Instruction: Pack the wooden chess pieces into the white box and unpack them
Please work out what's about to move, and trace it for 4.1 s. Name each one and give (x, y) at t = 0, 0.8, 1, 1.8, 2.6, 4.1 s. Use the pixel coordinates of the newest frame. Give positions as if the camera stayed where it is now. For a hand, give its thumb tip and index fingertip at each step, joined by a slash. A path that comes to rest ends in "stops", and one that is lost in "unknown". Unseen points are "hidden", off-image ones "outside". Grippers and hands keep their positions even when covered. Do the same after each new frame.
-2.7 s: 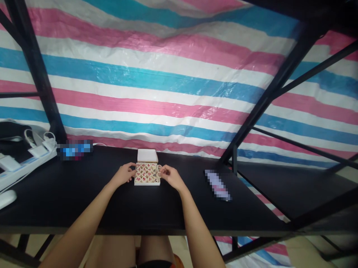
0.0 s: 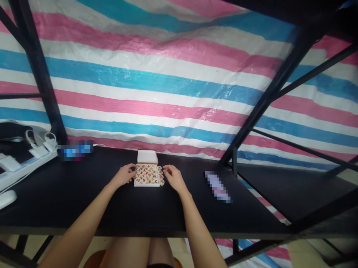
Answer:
round wooden chess piece, red character: hidden hidden hidden (150, 176) (165, 173) (165, 173)
right hand: (164, 170)/(161, 168) (167, 167)/(167, 169) (165, 170)/(164, 170) (150, 175)/(151, 175) (169, 176)/(165, 169) (170, 179)/(169, 171)

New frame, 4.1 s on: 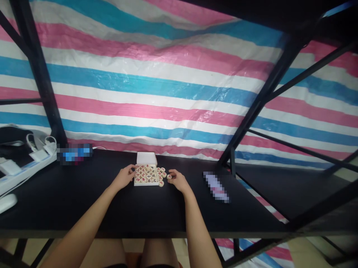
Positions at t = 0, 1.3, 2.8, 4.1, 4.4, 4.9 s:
round wooden chess piece, red character: (169, 176) (165, 182) stops
right hand: (169, 180)/(168, 173) (174, 174)/(174, 174) (144, 178)/(142, 175) (168, 171)/(165, 168) (140, 181)/(139, 179) (136, 184)/(136, 181)

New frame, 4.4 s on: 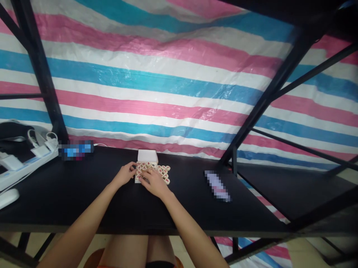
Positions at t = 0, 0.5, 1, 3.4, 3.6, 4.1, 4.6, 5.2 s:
round wooden chess piece, red character: hidden hidden hidden hidden hidden (139, 172) (175, 175) (171, 176)
right hand: (141, 179)/(140, 176) (137, 181)/(137, 178) (137, 177)/(136, 175) (160, 166)/(156, 161) (141, 171)/(140, 169) (141, 171)/(141, 170) (177, 176)/(174, 170) (174, 177)/(170, 171)

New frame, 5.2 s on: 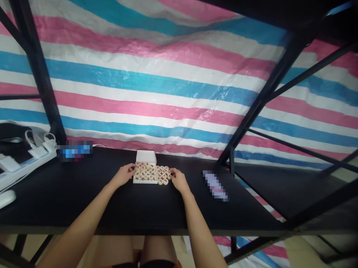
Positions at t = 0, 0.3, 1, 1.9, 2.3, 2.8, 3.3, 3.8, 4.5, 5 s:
round wooden chess piece, red character: hidden hidden (147, 168) (173, 183) stops
round wooden chess piece, red character: hidden hidden hidden hidden hidden (153, 164) (172, 172) (171, 170) stops
right hand: (173, 177)/(168, 171) (173, 177)/(168, 172) (148, 168)/(145, 166) (173, 185)/(172, 177) (158, 173)/(158, 171) (152, 165)/(152, 163) (175, 173)/(172, 170) (176, 173)/(171, 169) (144, 174)/(142, 168) (142, 173)/(142, 171)

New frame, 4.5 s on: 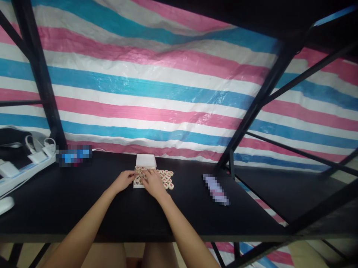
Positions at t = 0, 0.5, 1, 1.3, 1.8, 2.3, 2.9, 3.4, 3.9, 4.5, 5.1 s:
round wooden chess piece, red character: hidden (142, 175) (180, 174) (173, 178) (173, 177) (173, 176) (173, 176) (173, 176) hidden hidden hidden
round wooden chess piece, red character: hidden hidden hidden hidden hidden (142, 171) (179, 182) (176, 182) stops
round wooden chess piece, red character: hidden hidden hidden hidden hidden hidden hidden hidden hidden (141, 171) (180, 187)
left hand: (138, 175)/(140, 175) (137, 176)/(140, 176) (137, 176)/(139, 172) (137, 176)/(139, 173) (137, 175)/(139, 172) (137, 176)/(138, 172) (137, 176)/(138, 173) (137, 175)/(138, 173) (137, 176)/(132, 178) (137, 176)/(132, 178) (137, 175)/(136, 175)
right hand: (144, 178)/(142, 171) (142, 177)/(142, 175) (181, 173)/(180, 174) (176, 178)/(174, 178) (169, 174)/(165, 172) (143, 172)/(143, 170) (181, 184)/(180, 183) (176, 184)/(177, 183) (156, 178)/(153, 174) (141, 170)/(140, 169) (181, 190)/(180, 179)

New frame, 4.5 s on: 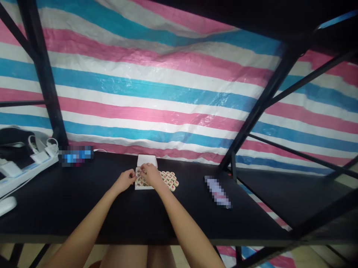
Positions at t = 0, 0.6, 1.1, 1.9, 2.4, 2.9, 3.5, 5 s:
round wooden chess piece, red character: (142, 172) (181, 188) stops
round wooden chess piece, dark character: hidden hidden hidden (152, 173) (134, 195) (137, 192) (130, 176) hidden
left hand: (138, 177)/(133, 179) (138, 176)/(137, 176) (138, 176)/(138, 176) (137, 175)/(138, 176) (134, 169)/(134, 173) (139, 195)/(132, 192) (128, 180)/(131, 174) (140, 172)/(138, 168)
right hand: (142, 171)/(141, 170) (182, 192)/(181, 180) (177, 183)/(176, 179) (153, 172)/(155, 170) (134, 197)/(136, 192) (145, 192)/(144, 183) (148, 189)/(147, 188) (148, 189)/(148, 188)

